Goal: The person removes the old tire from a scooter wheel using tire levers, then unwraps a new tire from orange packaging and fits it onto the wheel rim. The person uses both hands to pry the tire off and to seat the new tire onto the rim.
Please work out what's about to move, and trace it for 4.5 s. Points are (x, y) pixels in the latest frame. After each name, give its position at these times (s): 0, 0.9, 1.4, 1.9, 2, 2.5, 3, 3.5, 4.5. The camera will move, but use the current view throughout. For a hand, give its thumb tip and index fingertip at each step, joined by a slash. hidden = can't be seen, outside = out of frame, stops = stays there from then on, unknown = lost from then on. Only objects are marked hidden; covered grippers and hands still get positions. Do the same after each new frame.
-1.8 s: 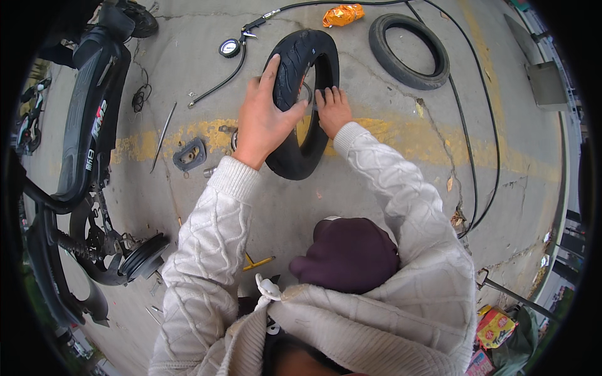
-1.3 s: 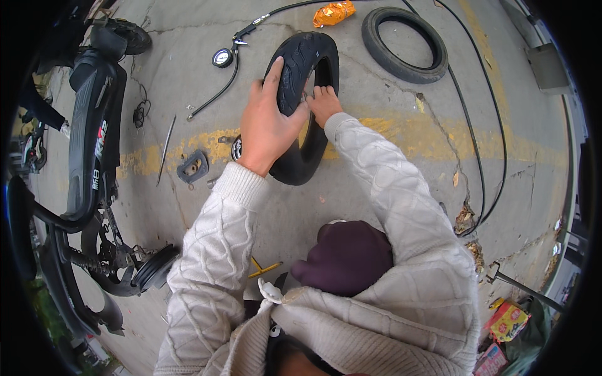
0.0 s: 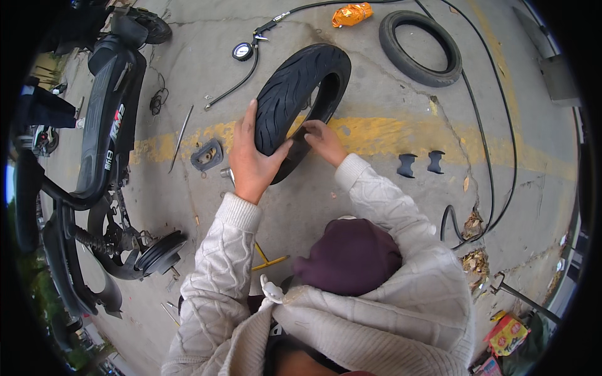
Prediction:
new black treaded tire: (300, 111) (306, 110) (287, 113) (304, 142) (291, 147) (166, 237) (179, 278) (172, 254) (167, 221)
left hand: (294, 149)/(253, 100) (303, 139)/(269, 100) (287, 159)/(241, 127) (196, 250)/(170, 227) (169, 258)/(143, 245) (163, 257)/(141, 246) (162, 240)/(144, 231) (164, 233)/(146, 227) (165, 245)/(150, 236)
right hand: (297, 144)/(295, 127) (306, 117)/(306, 106) (354, 86)/(330, 93) (317, 72)/(295, 88) (293, 74)/(275, 94) (142, 238)/(177, 225) (173, 289)/(187, 265) (166, 254)/(171, 240) (152, 192)/(163, 203)

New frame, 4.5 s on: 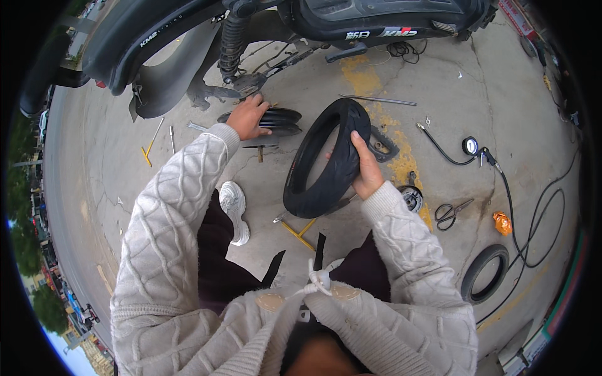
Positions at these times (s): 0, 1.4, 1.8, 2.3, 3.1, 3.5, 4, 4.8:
new black treaded tire: (326, 158) (309, 155) (300, 147) (299, 149) (298, 158) (303, 158) (299, 160) (295, 163)
scooter wheel rim with hub motor: (262, 126) (274, 131) (279, 132) (283, 132) (288, 138) (295, 140) (291, 143) (285, 152)
left hand: (267, 131)/(268, 106) (260, 132)/(253, 106) (269, 131)/(258, 108) (281, 131)/(266, 110) (284, 152)/(285, 120) (294, 151)/(293, 120) (285, 159)/(287, 128) (278, 153)/(283, 133)
right hand: (357, 132)/(341, 141) (306, 171)/(301, 164) (296, 164)/(293, 159) (298, 168)/(292, 163) (297, 177)/(302, 178) (304, 173)/(307, 175) (295, 173)/(304, 178) (286, 175)/(297, 178)

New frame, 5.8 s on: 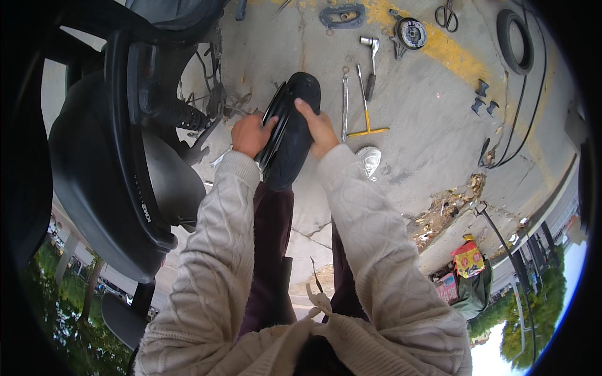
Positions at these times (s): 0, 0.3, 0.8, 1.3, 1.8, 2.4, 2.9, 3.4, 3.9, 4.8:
new black treaded tire: (293, 131) (290, 112) (291, 116) (303, 114) (302, 112) (287, 102) (296, 101) (303, 97) (300, 91) (279, 103)
scooter wheel rim with hub motor: (275, 125) (268, 110) (276, 108) (282, 107) (282, 104) (267, 93) (275, 97) (281, 92) (279, 86) (288, 99)
left hand: (277, 117)/(262, 122) (264, 143)/(254, 148) (288, 106)/(272, 92) (304, 103)/(283, 93) (298, 120)/(281, 112) (275, 118)/(261, 122) (299, 97)/(279, 74) (306, 87)/(286, 68) (304, 74)/(284, 57) (253, 91)/(242, 92)
right hand: (298, 103)/(297, 107) (283, 148)/(293, 125) (325, 109)/(301, 113) (340, 107)/(320, 116) (341, 130)/(320, 129) (319, 109)/(298, 107) (335, 105)/(318, 103) (347, 102)/(329, 110) (347, 89)/(321, 94) (299, 87)/(278, 92)

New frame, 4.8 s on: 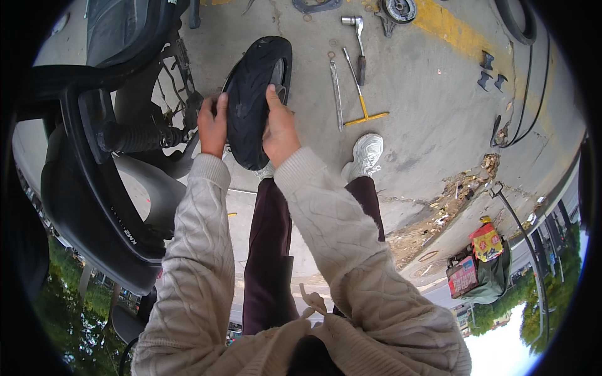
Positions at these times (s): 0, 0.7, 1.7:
new black treaded tire: (258, 102) (246, 91) (253, 85)
scooter wheel rim with hub motor: (266, 97) (255, 91) (260, 84)
left hand: (228, 95)/(220, 97) (234, 100)/(206, 90) (229, 82)/(196, 84)
right hand: (273, 83)/(255, 91) (287, 132)/(264, 137) (371, 62)/(373, 61)

